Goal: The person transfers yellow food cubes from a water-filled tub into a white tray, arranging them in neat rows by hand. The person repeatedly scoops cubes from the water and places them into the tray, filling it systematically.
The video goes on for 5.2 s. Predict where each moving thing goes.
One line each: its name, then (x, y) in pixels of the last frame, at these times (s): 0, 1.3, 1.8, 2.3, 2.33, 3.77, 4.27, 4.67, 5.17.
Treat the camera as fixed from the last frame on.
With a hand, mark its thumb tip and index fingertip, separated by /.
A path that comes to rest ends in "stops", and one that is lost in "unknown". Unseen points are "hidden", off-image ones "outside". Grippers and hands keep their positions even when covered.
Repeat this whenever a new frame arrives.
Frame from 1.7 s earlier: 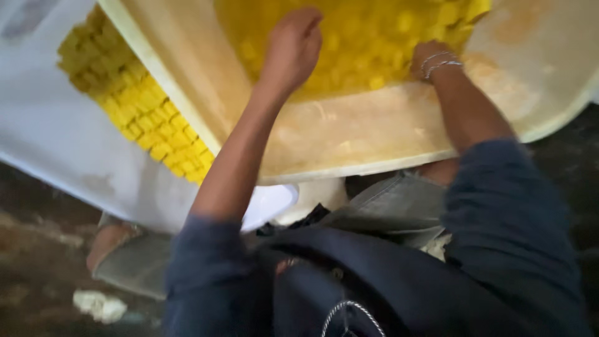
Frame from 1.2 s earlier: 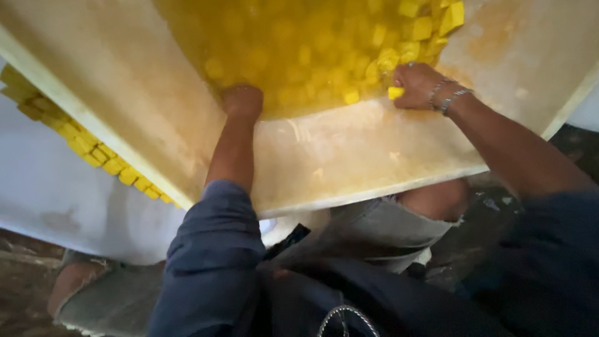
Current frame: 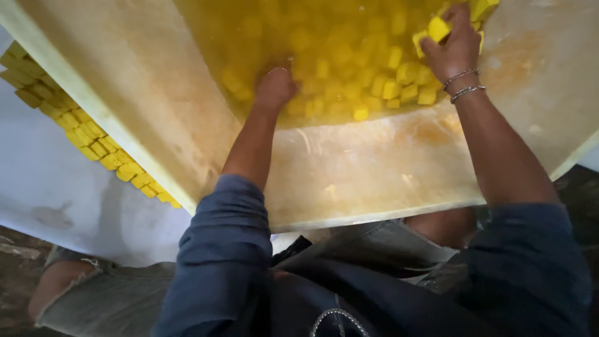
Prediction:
handful of yellow food cubes: (440, 31) (404, 28) (88, 116) (163, 78) (165, 79) (84, 83) hidden hidden hidden
handful of yellow food cubes: hidden (359, 43) (60, 150) (114, 107) (112, 106) (86, 95) (119, 89) hidden hidden
left hand: (294, 84)/(289, 66) (353, 54)/(361, 26) (74, 164)/(60, 137) (113, 105)/(109, 96) (114, 105)/(110, 95) (76, 111)/(89, 89) unknown
right hand: (424, 40)/(445, 19) (388, 57)/outside (127, 144)/(81, 102) (174, 87)/(160, 81) (177, 87)/(164, 80) (86, 92)/(76, 66) (131, 90)/(114, 73) (161, 91)/(154, 84) (76, 108)/(71, 97)

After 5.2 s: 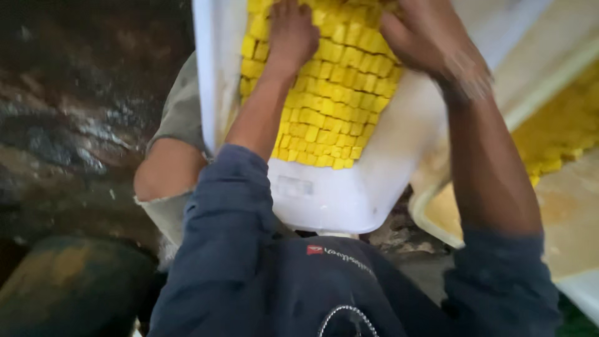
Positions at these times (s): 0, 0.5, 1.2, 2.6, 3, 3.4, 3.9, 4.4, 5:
handful of yellow food cubes: hidden hidden hidden (477, 117) (498, 127) (462, 221) (395, 231) (361, 174) (353, 150)
handful of yellow food cubes: hidden hidden hidden hidden hidden (546, 251) (434, 256) (389, 164) (382, 127)
left hand: (309, 31)/(305, 18) (320, 17)/outside (466, 110)/(462, 87) (497, 111)/(486, 102) (529, 111)/(510, 115) (491, 195)/(493, 194) (414, 200)/(430, 200) (355, 149)/(366, 122) (344, 128)/(350, 105)
right hand: (387, 20)/(378, 1) (543, 183)/(545, 178) (511, 110)/(529, 103) unknown

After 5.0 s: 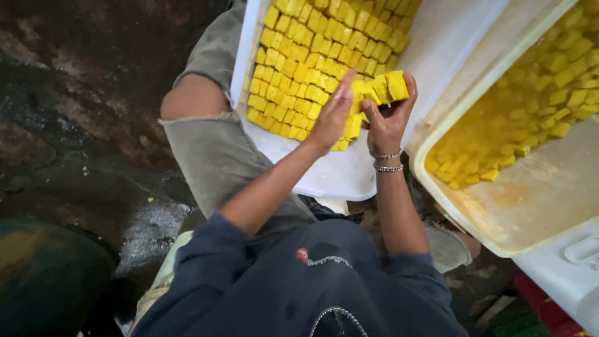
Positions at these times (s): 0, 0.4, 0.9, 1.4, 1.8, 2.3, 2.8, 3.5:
handful of yellow food cubes: (354, 117) (353, 97) (352, 69) (351, 36) (370, 22) hidden hidden hidden
handful of yellow food cubes: (387, 88) (334, 10) outside outside outside outside hidden hidden
left hand: (348, 93)/(355, 75) (347, 118)/(344, 114) (359, 64)/(356, 61) (341, 20)/(349, 17) (355, 19)/(344, 5) outside outside/(343, 4) (528, 128)/(526, 122)
right hand: (363, 101)/(404, 75) (329, 28)/outside (284, 21)/(279, 10) outside (372, 34)/(377, 14) (408, 42)/(409, 39) (389, 53)/(394, 31) (506, 143)/(513, 135)

